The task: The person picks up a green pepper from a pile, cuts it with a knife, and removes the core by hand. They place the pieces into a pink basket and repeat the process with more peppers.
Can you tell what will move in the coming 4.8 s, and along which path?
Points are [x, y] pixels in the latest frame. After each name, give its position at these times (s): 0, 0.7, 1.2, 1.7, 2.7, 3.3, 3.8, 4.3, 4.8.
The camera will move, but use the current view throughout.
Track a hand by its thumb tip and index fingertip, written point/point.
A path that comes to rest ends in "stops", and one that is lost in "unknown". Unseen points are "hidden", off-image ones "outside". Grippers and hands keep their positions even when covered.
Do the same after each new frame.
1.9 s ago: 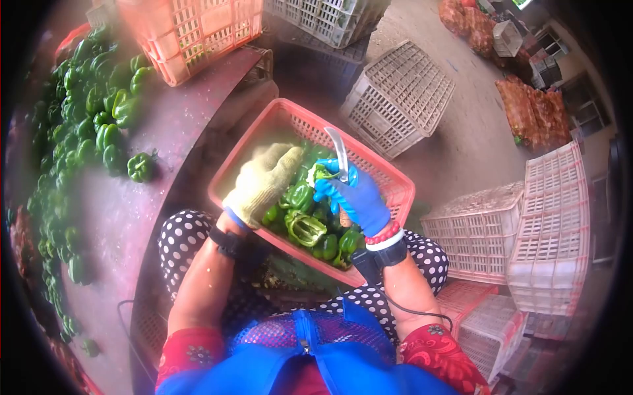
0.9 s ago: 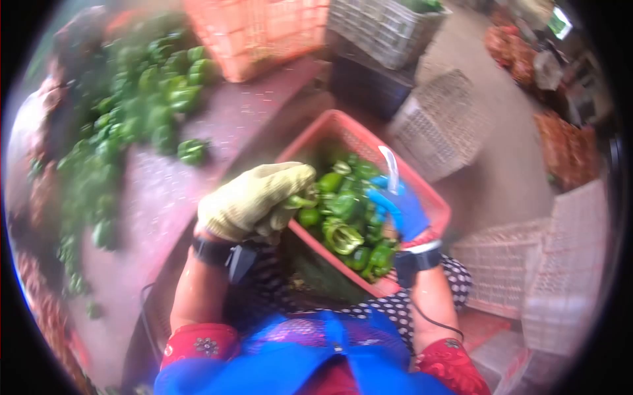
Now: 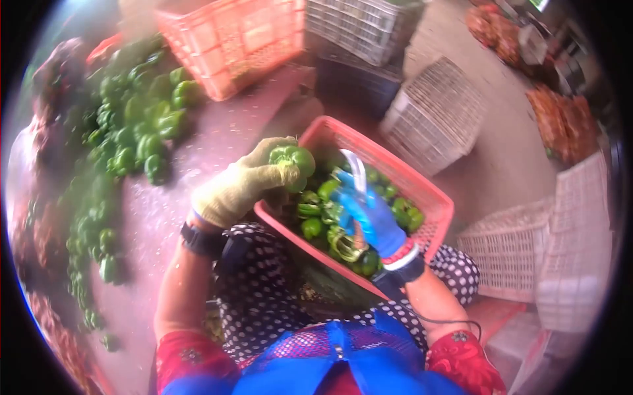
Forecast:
curved knife with wooden handle: [360, 190] [367, 210] [362, 214] [368, 216] [399, 192] [392, 208] [398, 194] stops
green bell pepper: [292, 166] [353, 195] [350, 197] [352, 206] [373, 197] [379, 191] [373, 190] [381, 188] [376, 190]
left hand: [298, 178]/[297, 149] [366, 213]/[363, 197] [360, 215]/[353, 197] [366, 222]/[363, 197] [386, 205]/[376, 188] [386, 181]/[389, 184] [378, 194]/[375, 195] [374, 195]/[369, 182] [377, 209]/[378, 193]
right hand: [342, 196]/[339, 178] [369, 216]/[379, 173] [362, 216]/[371, 173] [362, 222]/[369, 214] [391, 185]/[374, 184] [398, 174]/[374, 183] [385, 181]/[374, 188] [393, 175]/[379, 183] [382, 182]/[376, 188]

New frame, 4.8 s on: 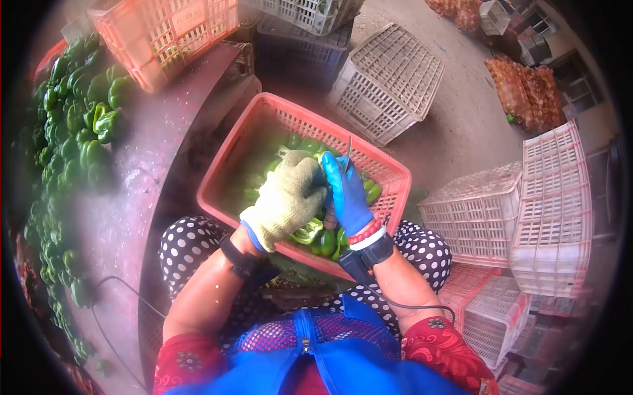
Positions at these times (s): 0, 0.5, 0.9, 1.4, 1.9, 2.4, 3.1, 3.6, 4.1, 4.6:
curved knife with wooden handle: [344, 173] [340, 176] [339, 185] [334, 187] [331, 183] [326, 180] [346, 176] [311, 205] [307, 182] [317, 175]
green bell pepper: [321, 168] [320, 173] [326, 169] [312, 170] [299, 188] [297, 186] [318, 188] hidden hidden hidden
green bell pepper: [99, 175] [99, 175] [99, 175] [99, 175] [99, 175] [99, 175] [99, 175] [101, 171] [277, 174] [293, 170]
left hand: [322, 190]/[322, 172] [323, 188]/[322, 176] [320, 175]/[320, 171] [165, 293]/[158, 276] [306, 211]/[295, 198] [298, 204]/[291, 195] [122, 287]/[121, 290] [103, 168]/[98, 170] [280, 202]/[272, 142] [277, 152]/[295, 152]
right hand: [326, 159]/[322, 165] [328, 156]/[317, 169] [340, 149]/[315, 161] [338, 148]/[312, 168] [305, 172]/[304, 183] [308, 167]/[299, 175] [316, 174]/[326, 173] [306, 182]/[289, 190] [303, 175]/[276, 158] [297, 182]/[308, 153]

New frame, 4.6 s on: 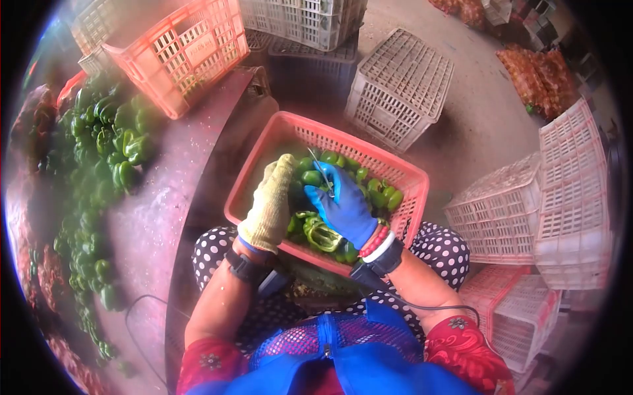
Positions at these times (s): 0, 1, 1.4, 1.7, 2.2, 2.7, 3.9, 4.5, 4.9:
curved knife with wooden handle: [327, 183] hidden hidden hidden [340, 182] [343, 188] [347, 182] [345, 190] [355, 189]
green bell pepper: [305, 180] [320, 183] [320, 182] [314, 170] [267, 143] [317, 199] [327, 183] [319, 187] [328, 191]
left hand: [288, 164]/[305, 163] [306, 166]/[301, 160] [312, 162]/[299, 155] [329, 172]/[308, 162] [276, 142]/[277, 135] [330, 219]/[325, 176] [321, 189]/[318, 178] [315, 195]/[307, 189] [320, 185]/[312, 179]
right hand: [308, 190]/[318, 163] [310, 202]/[327, 172] [311, 198]/[310, 181] [316, 192]/[320, 168] [322, 192]/[333, 165] [325, 193]/[318, 176] [330, 192]/[331, 181] [318, 191]/[325, 178] [338, 182]/[332, 174]

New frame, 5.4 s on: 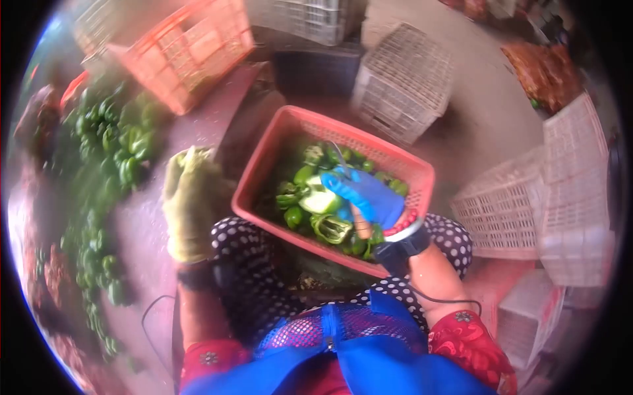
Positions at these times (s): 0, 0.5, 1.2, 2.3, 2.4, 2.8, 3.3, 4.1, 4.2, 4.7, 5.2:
curved knife with wooden handle: [348, 178] [383, 158] [315, 193] [353, 173] [347, 168] [347, 172] [342, 172] [350, 167] [354, 166] [369, 164] [348, 170]
large green bell pepper: [119, 292] [119, 292] [178, 182] [272, 156] [279, 158] [297, 164] [309, 179] [309, 175] [310, 174] [296, 172] [297, 144]
left hand: [196, 158]/[205, 153] [108, 294]/[104, 303] [179, 190]/[174, 164] [274, 163]/[288, 144] [278, 166]/[291, 151] [295, 172]/[297, 156] [313, 194]/[301, 155] [308, 192]/[310, 151] [305, 190]/[309, 148] [277, 165]/[301, 144] [309, 152]/[279, 115]
right hand: [329, 180]/[324, 190] [379, 132]/[359, 139] [306, 193]/[287, 185] [331, 179]/[326, 171] [330, 176]/[333, 154] [325, 185]/[333, 158] [326, 196]/[314, 141] [332, 181]/[323, 158] [334, 176]/[326, 154] [363, 156]/[341, 150] [347, 151]/[319, 164]

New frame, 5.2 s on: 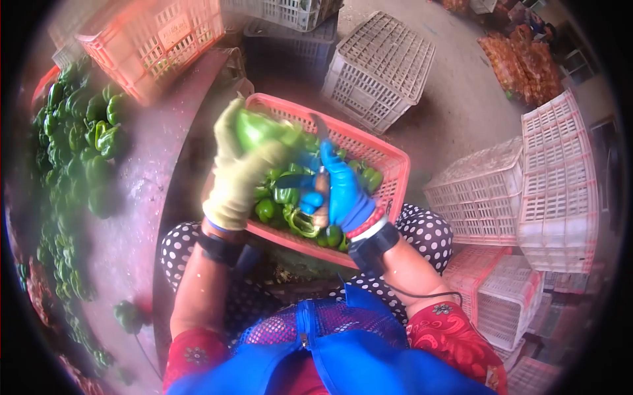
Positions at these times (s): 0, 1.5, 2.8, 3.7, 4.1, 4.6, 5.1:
curved knife with wooden handle: [322, 163] [341, 151] [330, 175] [340, 166] [326, 176] [293, 195] [303, 184]
large green bell pepper: [267, 136] [304, 156] [307, 155] hidden hidden hidden hidden
green bell pepper: [129, 316] [129, 316] [129, 316] [122, 321] [121, 312] [148, 233] [283, 168]
pale pepper core with seeds: hidden [300, 170] [308, 182] hidden hidden hidden hidden
left hand: [281, 145]/[247, 104] [304, 168]/[309, 176] [309, 193]/[315, 181] [132, 326]/[127, 325] [124, 308]/[117, 309] [144, 249]/[146, 212] [305, 189]/[264, 145]
right hand: [322, 142]/[291, 156] [324, 155]/[316, 135] [306, 181]/[296, 170] [326, 150]/[320, 156] [310, 160]/[301, 168] [275, 205]/[276, 177] [294, 193]/[318, 143]

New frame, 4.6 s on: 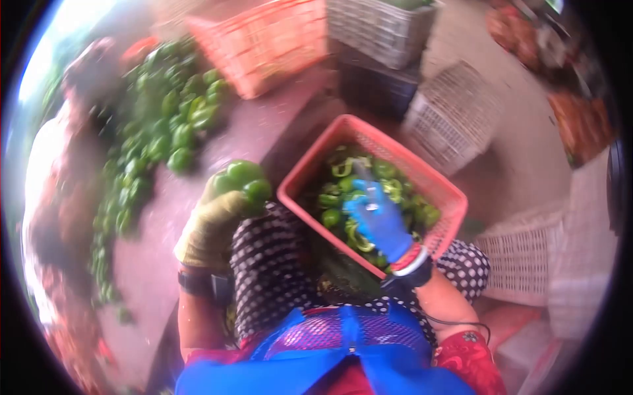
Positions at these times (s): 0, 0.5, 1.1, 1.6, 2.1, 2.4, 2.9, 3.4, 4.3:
curved knife with wooden handle: [368, 197] [376, 194] [389, 190] [402, 187] [413, 188] [426, 179] [394, 190] [402, 197] [405, 193]
green bell pepper: [243, 187] [373, 169] [372, 182] [388, 193] [387, 186] [346, 153] [375, 166] [382, 185] [383, 184]
left hand: [245, 192]/[251, 169] [380, 193]/[353, 154] [375, 203]/[344, 150] [386, 216]/[370, 169] [373, 193]/[374, 167] [301, 140]/[334, 135] [373, 178]/[368, 142] [381, 191]/[378, 183] [321, 135]/[342, 144]
right hand: [353, 201]/[357, 181] [367, 200]/[396, 163] [346, 205]/[366, 169] [383, 204]/[386, 159] [407, 186]/[380, 177] [430, 170]/[398, 159] [379, 187]/[372, 173] [383, 205]/[382, 174] [399, 195]/[384, 186]

